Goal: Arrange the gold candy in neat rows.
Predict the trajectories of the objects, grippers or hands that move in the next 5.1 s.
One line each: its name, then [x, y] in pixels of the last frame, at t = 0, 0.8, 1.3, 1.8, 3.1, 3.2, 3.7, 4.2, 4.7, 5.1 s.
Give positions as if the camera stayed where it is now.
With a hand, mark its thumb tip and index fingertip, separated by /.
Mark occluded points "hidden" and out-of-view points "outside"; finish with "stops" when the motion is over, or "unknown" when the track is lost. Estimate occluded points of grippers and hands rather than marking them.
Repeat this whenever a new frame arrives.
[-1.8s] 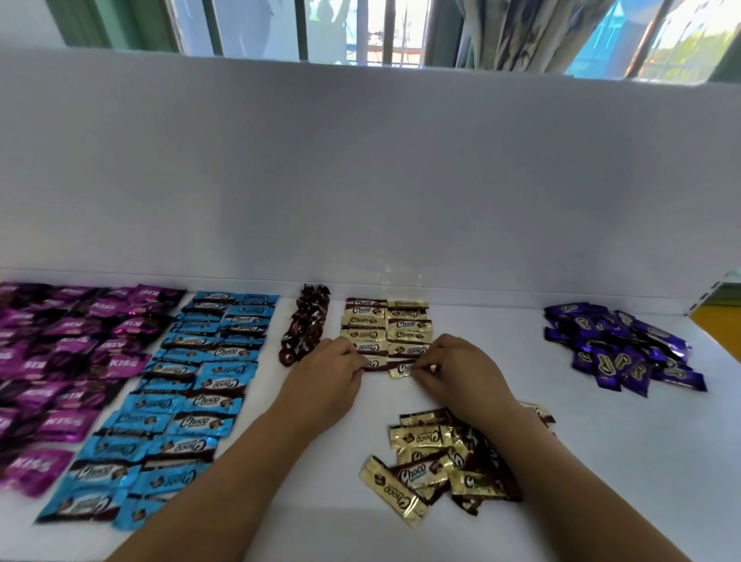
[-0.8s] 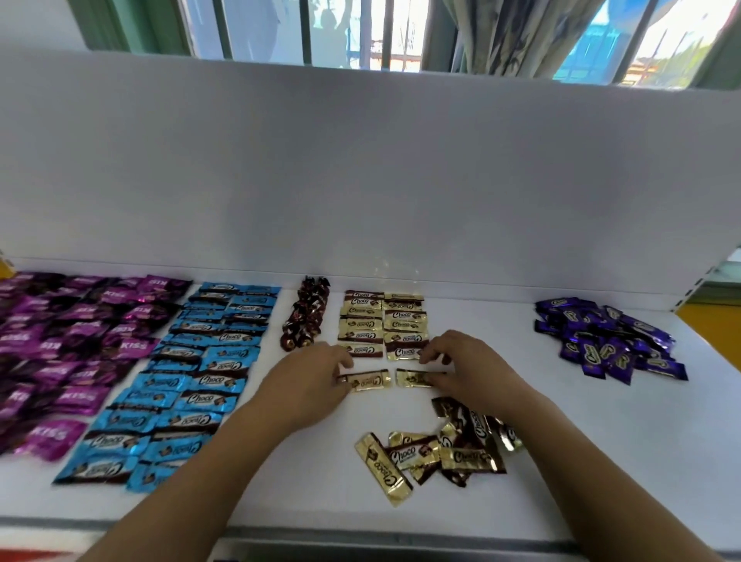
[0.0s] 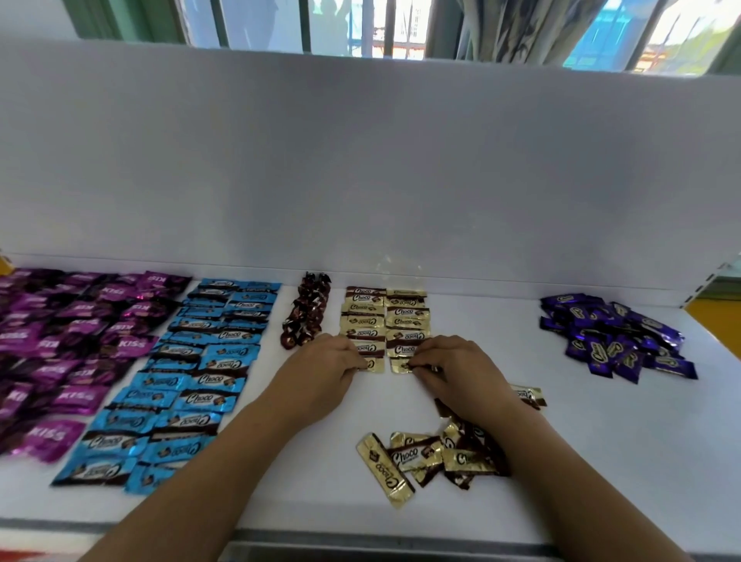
gold candy bar: [384, 469] [365, 444] [358, 397] [364, 382] stops
gold candy bar: [415, 454] [407, 433] [410, 391] [408, 382] stops
gold candy bar: hidden hidden [413, 442] [413, 442] [388, 434] [369, 420] [362, 403] [365, 395] [359, 399] [359, 399]
gold candy bar: hidden hidden [424, 463] [424, 463] [424, 463] [424, 463] [424, 463] [424, 463] [424, 462] [377, 443]
gold candy bar: hidden hidden hidden hidden hidden hidden hidden hidden [482, 457] [446, 433]
left hand: [354, 367]/[367, 361] [356, 436]/[358, 431] [361, 398]/[371, 385] [363, 378]/[376, 365] [388, 432]/[393, 422] [367, 414]/[372, 401] [360, 400]/[374, 385] [360, 394]/[375, 379] [443, 468]/[439, 430] [382, 442]/[392, 414]
right hand: [416, 369]/[408, 363] [417, 429]/[414, 430] [416, 393]/[407, 380] [415, 386]/[413, 377] [420, 401]/[414, 395] [417, 404]/[408, 388] [416, 404]/[400, 392] [419, 400]/[403, 388] [463, 480]/[459, 443] [444, 423]/[427, 424]

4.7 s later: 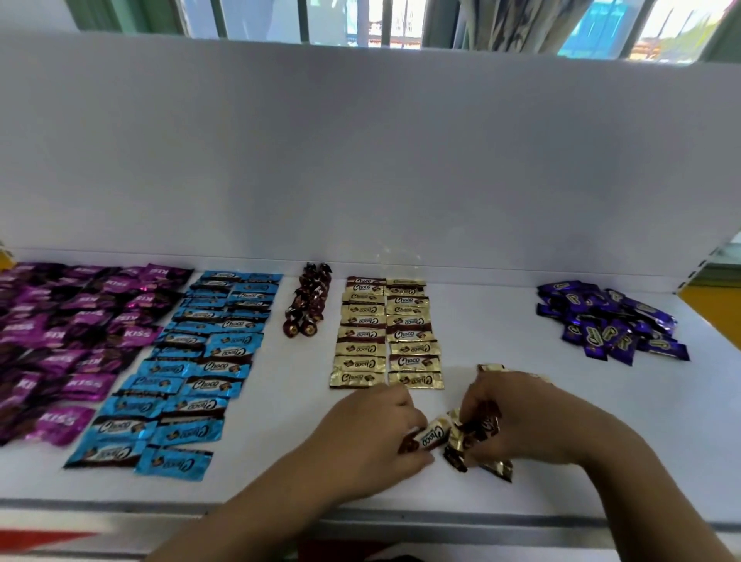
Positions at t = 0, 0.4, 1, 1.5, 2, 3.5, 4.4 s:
gold candy bar: [426, 437] [380, 423] [359, 405] stops
gold candy bar: [482, 431] [447, 408] [410, 400] [418, 406] stops
gold candy bar: hidden hidden hidden hidden [501, 456] hidden [358, 448]
gold candy bar: hidden hidden hidden hidden [514, 405] [420, 427] [420, 427]
gold candy bar: hidden hidden hidden hidden hidden [468, 447] [375, 458]
gold candy bar: hidden hidden hidden hidden hidden [476, 412] [447, 457]
left hand: [444, 445]/[439, 411] [384, 422]/[394, 397] [360, 406]/[369, 388] [391, 413]/[392, 398] [486, 445]/[473, 415] [426, 444]/[424, 421] [373, 461]/[384, 441]
right hand: [463, 456]/[459, 422] [444, 403]/[428, 405] [413, 405]/[405, 393] [478, 408]/[456, 395] [496, 413]/[488, 407] [502, 410]/[478, 385] [463, 452]/[444, 434]

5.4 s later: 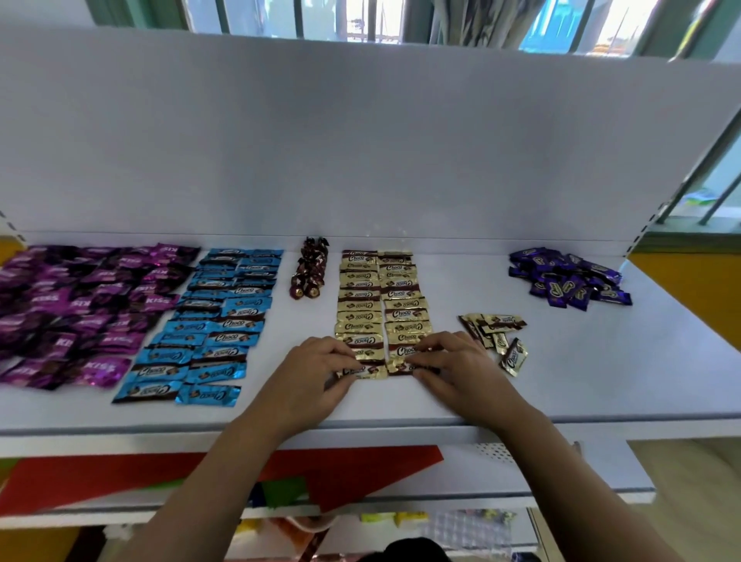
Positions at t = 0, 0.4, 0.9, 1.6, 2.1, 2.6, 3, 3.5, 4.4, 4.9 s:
gold candy bar: [498, 341] [496, 340] [494, 340] [406, 337] [358, 387] [365, 388] [361, 395] stops
gold candy bar: [513, 357] [511, 357] [520, 359] [467, 359] [414, 384] stops
gold candy bar: hidden hidden hidden hidden [485, 328] [485, 328] [479, 326] [493, 330] [468, 288] [448, 263]
gold candy bar: [504, 321] [504, 321] [504, 321] [504, 321] [504, 321] [504, 321] [504, 323] [507, 299] [495, 278] [460, 261]
left hand: [355, 375]/[362, 368] [408, 348]/[410, 341] [501, 320]/[479, 314] [390, 329]/[391, 342] [358, 386]/[351, 368] [370, 374]/[369, 365] [469, 315]/[474, 311] [486, 328]/[493, 317] [461, 285]/[463, 281] [445, 261]/[444, 263]
right hand: [416, 369]/[405, 357] [500, 340]/[501, 328] [516, 357]/[521, 339] [466, 357]/[464, 346] [414, 391]/[405, 379] [436, 364]/[428, 353] [504, 324]/[499, 309] [511, 297]/[505, 296] [493, 277]/[488, 271] [465, 267]/[459, 261]

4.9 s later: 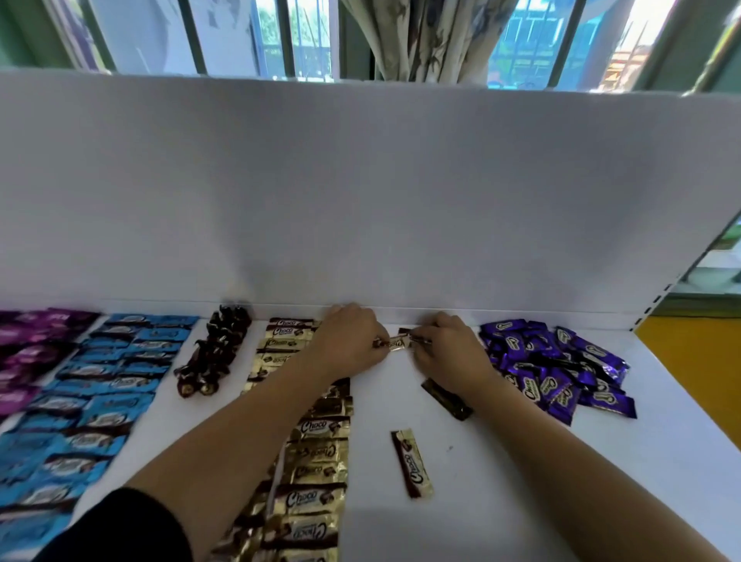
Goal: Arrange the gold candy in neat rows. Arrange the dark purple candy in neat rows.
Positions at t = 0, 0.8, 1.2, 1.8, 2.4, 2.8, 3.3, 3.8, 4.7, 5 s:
gold candy bar: [394, 343] [385, 329] stops
gold candy bar: [415, 336] [384, 345] stops
gold candy bar: [447, 399] [447, 399] [447, 399] [406, 406] [390, 353] [387, 353] [383, 353] stops
gold candy bar: [411, 462] [411, 462] [411, 462] [455, 437] [381, 386] [378, 365] stops
pile of dark purple candy: [556, 366] [556, 366] [556, 366] [556, 366] [556, 366] [556, 366] [541, 367] [531, 374] [544, 489] [544, 489]
dark purple candy bar: hidden hidden hidden hidden hidden hidden hidden hidden [558, 438] [514, 376]
dark purple candy bar: hidden hidden hidden hidden hidden hidden hidden hidden [564, 437] [550, 384]
left hand: [389, 341]/[392, 340] [374, 327]/[380, 331] [384, 354]/[389, 344] [403, 409]/[403, 399] [377, 353]/[373, 359] [373, 353]/[373, 359] [428, 367]/[433, 348] [511, 340]/[509, 333] [506, 429]/[510, 418] [480, 379]/[478, 367]
right hand: [418, 346]/[413, 336] [392, 347]/[376, 340] [420, 342]/[412, 334] [458, 445]/[444, 435] [388, 390]/[371, 382] [392, 374]/[374, 366] [528, 354]/[521, 328] [528, 345]/[515, 322] [557, 426]/[536, 424] [534, 368]/[524, 366]

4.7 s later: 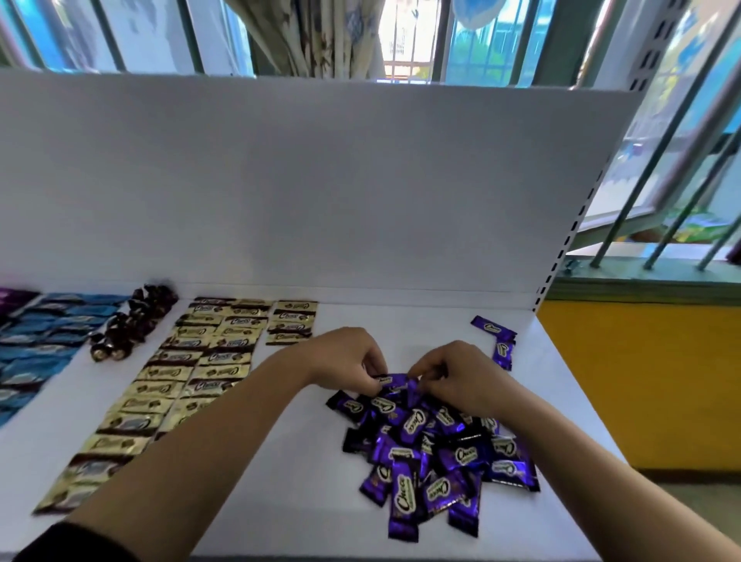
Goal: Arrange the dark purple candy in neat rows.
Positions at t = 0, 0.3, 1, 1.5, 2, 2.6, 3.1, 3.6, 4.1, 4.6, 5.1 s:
dark purple candy bar: [391, 381] [375, 334] [379, 307] [381, 302] [368, 305] stops
dark purple candy bar: [417, 388] [417, 345] [398, 307] stops
dark purple candy bar: [502, 353] [502, 353] [502, 353] [502, 353] [502, 353] [457, 341] [386, 329] [377, 319] [373, 315] stops
dark purple candy bar: [493, 328] [493, 328] [493, 328] [493, 328] [498, 333] [487, 335] [414, 325] [406, 323] stops
dark purple candy bar: hidden [395, 385] [395, 385] [395, 385] [395, 385] [395, 385] [395, 385] [395, 385] [395, 385] [401, 384] [374, 332]
dark purple candy bar: hidden hidden hidden hidden hidden hidden [458, 387] [458, 387] [458, 387] [441, 382] [412, 333]
left hand: [379, 386]/[388, 379] [368, 346]/[372, 336] [370, 309]/[369, 311] [373, 306]/[373, 310] [461, 344]/[467, 335] [453, 337]/[454, 335] [383, 331]/[380, 331] [376, 322]/[381, 319] [367, 317]/[370, 314] [403, 384]/[402, 372] [374, 332]/[377, 325]
right hand: [425, 384]/[407, 382] [417, 336]/[405, 333] [414, 316]/[405, 312] [415, 316]/[402, 307] [497, 332]/[505, 333] [489, 339]/[494, 335] [412, 325]/[408, 323] [408, 325]/[403, 318] [408, 320]/[404, 315] [442, 392]/[454, 380] [416, 337]/[407, 332]

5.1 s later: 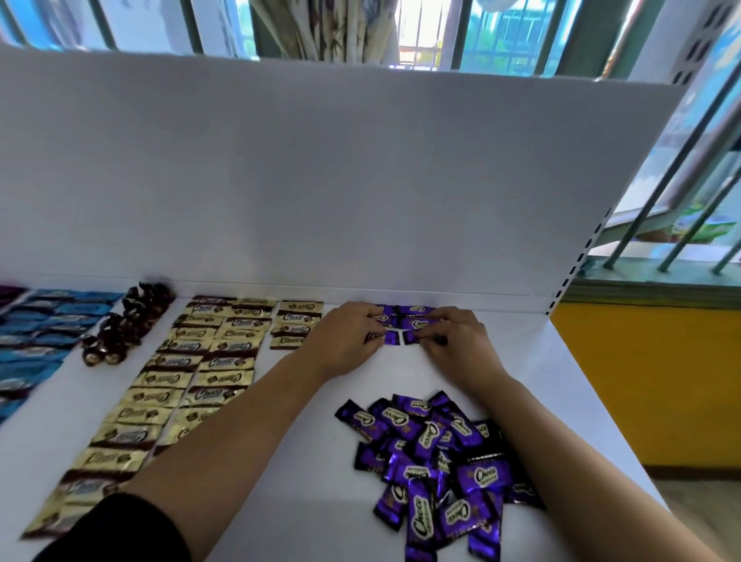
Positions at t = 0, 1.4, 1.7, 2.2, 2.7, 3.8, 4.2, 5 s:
dark purple candy bar: [412, 404] [386, 371] [382, 362] [383, 351] stops
dark purple candy bar: [445, 403] [457, 383] [440, 358] [417, 349] stops
dark purple candy bar: hidden [430, 386] [430, 386] [430, 386] [430, 386] [422, 370] stops
left hand: [384, 337]/[386, 329] [378, 364]/[381, 358] [385, 366]/[387, 354] [383, 350]/[386, 341] [385, 353]/[389, 346] [382, 372]/[384, 356] [384, 365]/[384, 352] [400, 430]/[403, 411]
right hand: [427, 342]/[417, 337] [444, 364]/[440, 366] [440, 363]/[432, 352] [422, 352]/[410, 342] [432, 347]/[425, 343] [425, 370]/[415, 362] [423, 367]/[415, 360] [439, 415]/[441, 403]

